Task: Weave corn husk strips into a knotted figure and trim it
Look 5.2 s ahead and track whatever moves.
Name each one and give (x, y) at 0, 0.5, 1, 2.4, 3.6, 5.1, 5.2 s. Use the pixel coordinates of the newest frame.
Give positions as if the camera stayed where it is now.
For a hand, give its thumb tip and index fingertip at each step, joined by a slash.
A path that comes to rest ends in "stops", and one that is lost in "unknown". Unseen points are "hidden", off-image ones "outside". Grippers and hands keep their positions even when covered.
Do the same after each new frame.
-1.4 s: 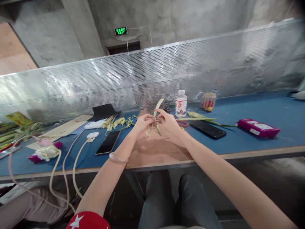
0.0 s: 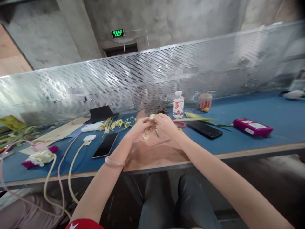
knotted corn husk figure: (154, 123) (150, 118) (153, 120) stops
left hand: (155, 123)/(155, 122) (148, 116)/(150, 114) (153, 121)/(153, 118) (152, 120)/(154, 121) (153, 118)/(153, 122) (155, 121)/(155, 121) (157, 122)/(156, 122)
right hand: (155, 121)/(150, 120) (155, 118)/(152, 110) (156, 121)/(149, 113) (156, 123)/(149, 111) (159, 125)/(149, 111) (156, 117)/(152, 113) (157, 117)/(153, 115)

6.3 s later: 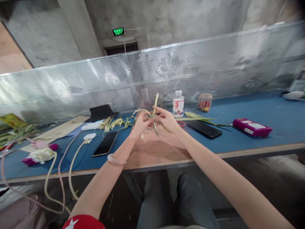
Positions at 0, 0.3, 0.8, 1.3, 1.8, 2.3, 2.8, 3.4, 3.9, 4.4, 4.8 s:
knotted corn husk figure: (153, 118) (153, 118) (153, 119) (152, 120) (152, 119) (154, 123) stops
left hand: (155, 119)/(151, 115) (154, 118)/(153, 116) (153, 119)/(153, 119) (153, 118)/(152, 120) (151, 117)/(152, 117) (148, 124)/(150, 121) (149, 117)/(152, 123) (155, 125)/(156, 125) (157, 127)/(154, 128) (153, 122)/(154, 127) (154, 125)/(156, 125)
right hand: (155, 118)/(153, 106) (156, 114)/(158, 105) (155, 122)/(156, 105) (155, 123)/(155, 105) (156, 119)/(149, 111) (157, 118)/(153, 112) (156, 121)/(150, 115) (158, 120)/(153, 114) (157, 120)/(152, 115) (159, 118)/(155, 112) (159, 118)/(155, 113)

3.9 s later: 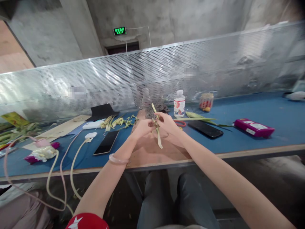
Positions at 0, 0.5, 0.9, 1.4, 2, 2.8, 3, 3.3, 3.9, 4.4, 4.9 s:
left hand: (157, 126)/(155, 127) (154, 121)/(155, 126) (155, 124)/(157, 124) (154, 123)/(157, 124) (156, 128)/(158, 127) (156, 128)/(157, 128) (155, 127)/(157, 127) (155, 127)/(156, 126) (154, 124)/(153, 122) stops

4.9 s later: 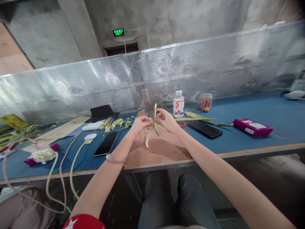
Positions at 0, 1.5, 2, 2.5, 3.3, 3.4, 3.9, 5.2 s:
left hand: (153, 123)/(151, 122) (151, 120)/(146, 120) (152, 120)/(149, 119) (153, 120)/(150, 120) (149, 117)/(144, 120) (149, 118)/(144, 119) (152, 121)/(148, 120) (157, 126)/(158, 115)
right hand: (156, 120)/(154, 110) (154, 119)/(153, 120) (154, 117)/(154, 118) (154, 117)/(154, 117) (155, 118)/(155, 118) (154, 119)/(153, 118) (155, 118)/(152, 119) (155, 119)/(154, 114)

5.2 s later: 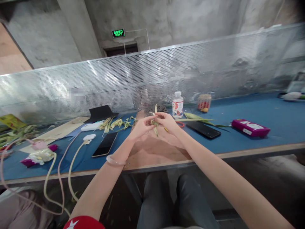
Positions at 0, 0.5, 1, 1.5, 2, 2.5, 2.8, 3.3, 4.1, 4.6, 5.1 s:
left hand: (157, 127)/(158, 116) (156, 125)/(156, 118) (156, 126)/(156, 121) stops
right hand: (154, 120)/(153, 115) (157, 115)/(155, 113) (158, 114)/(158, 106) (159, 117)/(150, 115) (158, 119)/(150, 115) (158, 120)/(150, 118) (155, 122)/(149, 119) (154, 123)/(150, 124) (156, 117)/(153, 119) (157, 118)/(150, 116) (155, 119)/(151, 118)

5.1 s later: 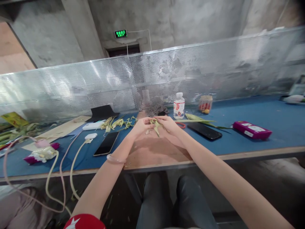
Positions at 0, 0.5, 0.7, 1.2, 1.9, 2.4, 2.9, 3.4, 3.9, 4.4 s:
left hand: (156, 126)/(156, 120) (157, 125)/(152, 119) (158, 126)/(152, 120) (160, 130)/(156, 124) (159, 135)/(162, 129) (155, 123)/(153, 124) stops
right hand: (156, 119)/(153, 119) (157, 118)/(155, 111) (157, 118)/(155, 111) (158, 116)/(158, 110) (162, 113)/(162, 106) (162, 114)/(158, 109) (163, 114)/(159, 110) (167, 112)/(163, 110) (154, 121)/(151, 114) (153, 122)/(151, 121)

